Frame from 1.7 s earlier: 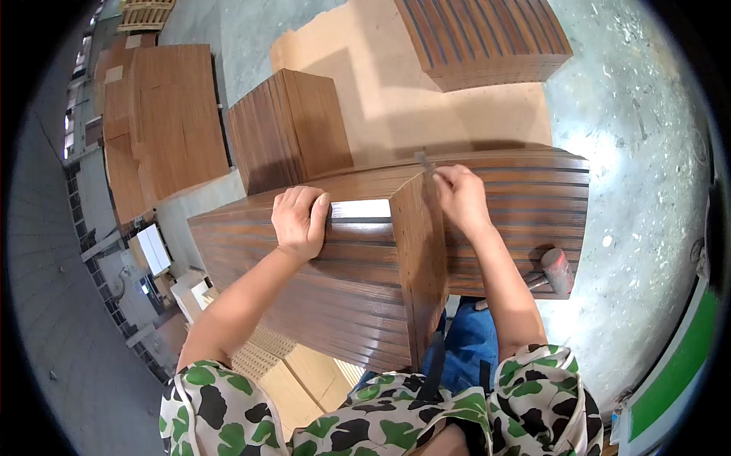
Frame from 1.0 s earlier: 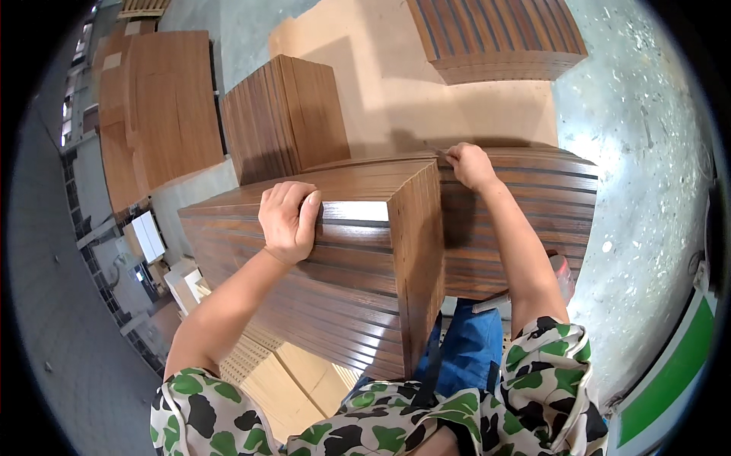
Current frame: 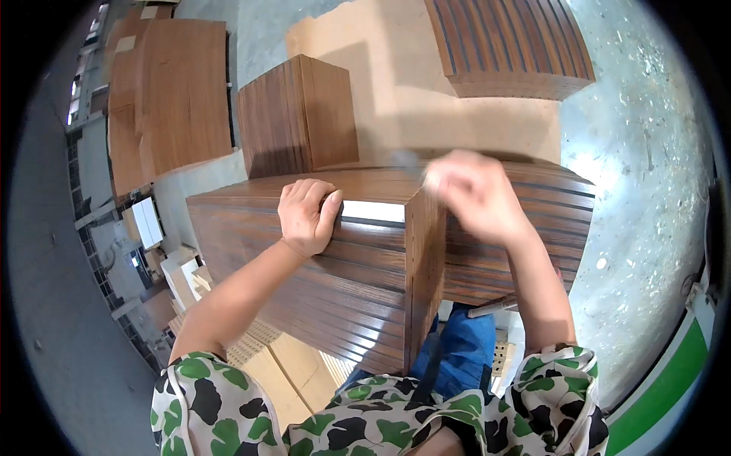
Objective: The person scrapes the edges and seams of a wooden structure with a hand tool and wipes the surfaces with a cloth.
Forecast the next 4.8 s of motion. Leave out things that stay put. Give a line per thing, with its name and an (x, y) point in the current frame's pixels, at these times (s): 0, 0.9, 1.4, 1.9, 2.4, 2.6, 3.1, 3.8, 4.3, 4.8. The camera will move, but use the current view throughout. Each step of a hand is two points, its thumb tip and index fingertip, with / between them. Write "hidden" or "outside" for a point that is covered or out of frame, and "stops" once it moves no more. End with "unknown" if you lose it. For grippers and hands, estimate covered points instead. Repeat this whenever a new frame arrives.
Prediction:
flat metal scraper blade: (411, 165) (449, 157) (456, 164) (463, 161) (455, 159) (449, 168) (436, 182) (460, 166) stops
left hand: (333, 193)/(332, 190) (350, 189)/(346, 188) (334, 186)/(337, 185) (344, 186)/(344, 183) (342, 193)/(340, 186) (341, 197)/(338, 189) (341, 205)/(333, 196) (351, 195)/(346, 186) (344, 196)/(343, 187) (352, 189)/(348, 187)
right hand: (433, 184)/(429, 184) (458, 181)/(453, 182) (460, 173)/(461, 170) (470, 170)/(471, 167) (462, 165)/(459, 163) (456, 174)/(455, 172) (448, 176)/(442, 177) (465, 175)/(465, 170) (460, 175)/(460, 172) (458, 178)/(459, 176)

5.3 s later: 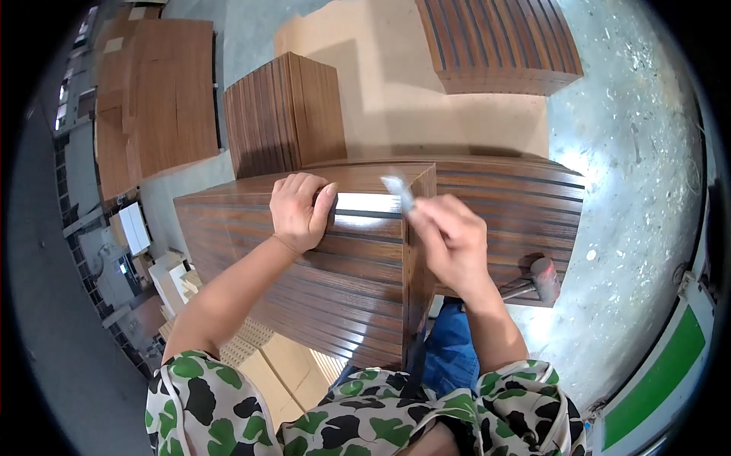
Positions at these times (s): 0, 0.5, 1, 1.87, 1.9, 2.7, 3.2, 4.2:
flat metal scraper blade: (401, 193) (427, 167) (439, 159) (458, 146) (453, 154) (418, 166) (385, 179) (445, 161)
left hand: (331, 185)/(326, 187) (336, 182)/(332, 181) (335, 186)/(332, 181) (337, 183)/(334, 180) (344, 180)/(341, 177) (321, 190)/(319, 190) (324, 189)/(322, 190) (343, 176)/(336, 184)
right hand: (418, 211)/(417, 200) (435, 185)/(434, 179) (448, 166)/(446, 164) (457, 165)/(452, 163) (466, 160)/(461, 159) (417, 211)/(413, 212) (415, 198)/(413, 198) (447, 175)/(447, 171)

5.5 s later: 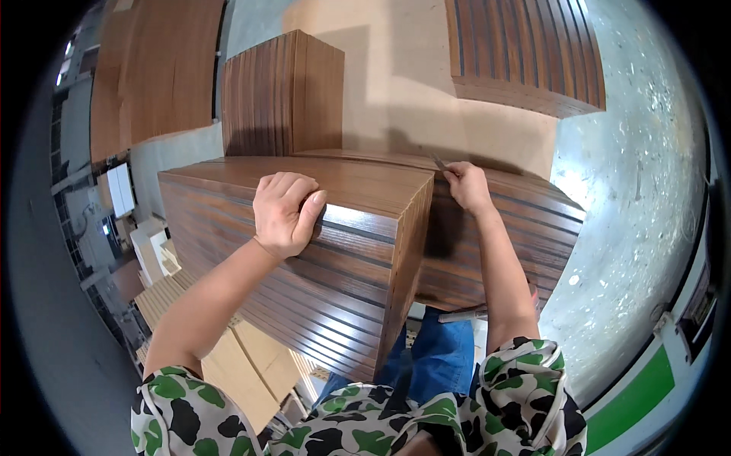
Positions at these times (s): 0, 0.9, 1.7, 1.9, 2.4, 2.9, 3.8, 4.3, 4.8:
flat metal scraper blade: (441, 165) (441, 169) (418, 158) (442, 170) (447, 164) (442, 157) (485, 318) (495, 353) (492, 355)
left hand: (318, 194)/(314, 187) (333, 196)/(326, 187) (327, 197)/(318, 193) (341, 191)/(332, 188) (326, 192)/(320, 190) (325, 184)/(321, 186) (424, 206)/(393, 178) (415, 176)/(401, 165) (415, 165)/(402, 164)
right hand: (446, 172)/(446, 168) (448, 177)/(443, 172) (437, 172)/(436, 171) (455, 180)/(454, 178) (448, 174)/(450, 170) (451, 176)/(447, 169) (481, 325)/(478, 320) (493, 359)/(492, 353) (488, 362)/(487, 356)

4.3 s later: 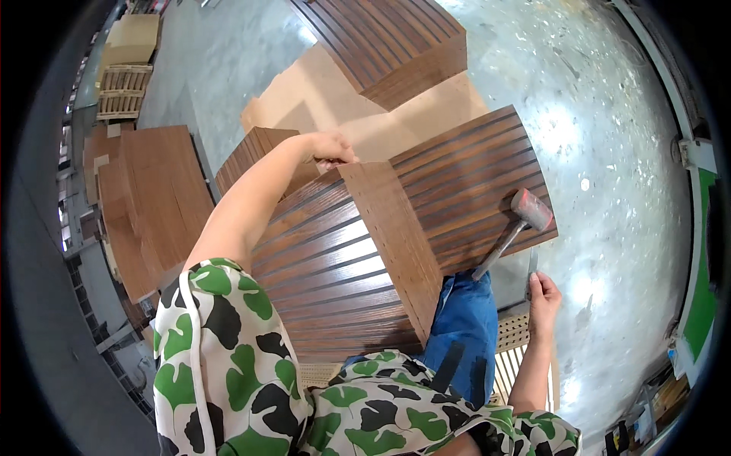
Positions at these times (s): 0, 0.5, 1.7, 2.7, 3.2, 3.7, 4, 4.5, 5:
flat metal scraper blade: (532, 269) (527, 269) (481, 221) (395, 161) (388, 168) (390, 173) (390, 165) stops
left hand: (360, 164)/(347, 163) (353, 155)/(345, 160) (312, 187)/(305, 184) (301, 198)/(299, 198) (306, 200)/(299, 200) stops
right hand: (533, 275)/(530, 272) (527, 277)/(524, 275) (482, 229)/(481, 228) (401, 168)/(404, 167) (396, 174)/(396, 174) (399, 174)/(397, 176) (398, 171)/(397, 169) stops

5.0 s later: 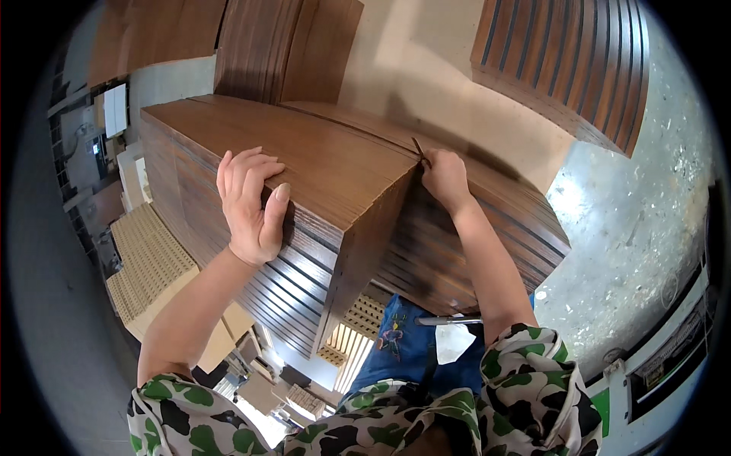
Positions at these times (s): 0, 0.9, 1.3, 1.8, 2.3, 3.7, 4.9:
flat metal scraper blade: (419, 150) (411, 182) (419, 154) (376, 189) (409, 154) (388, 175) (418, 152)
right hand: (425, 163)/(426, 157) (414, 177)/(410, 172) (423, 170)/(421, 168) (389, 209)/(387, 205) (426, 170)/(424, 168) (396, 195)/(396, 192) (428, 161)/(427, 161)

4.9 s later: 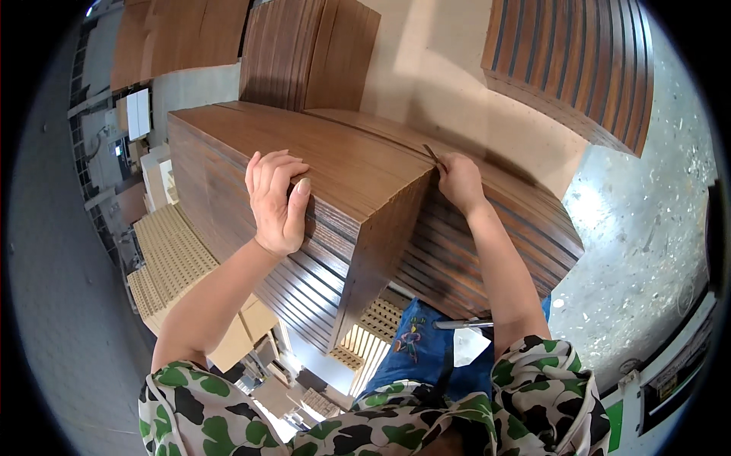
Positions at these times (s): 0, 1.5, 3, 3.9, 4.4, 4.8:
flat metal scraper blade: (433, 156) (401, 183) (430, 155) (356, 199) (419, 160) (413, 162)
left hand: (303, 183)/(304, 165) (292, 193)/(289, 174) (301, 183)/(303, 165) (293, 189)/(291, 172) (310, 183)/(305, 167) (305, 179)/(310, 164)
right hand: (442, 165)/(441, 165) (411, 202)/(407, 196) (440, 164)/(437, 162) (378, 229)/(379, 227) (431, 176)/(428, 172) (424, 176)/(425, 175)

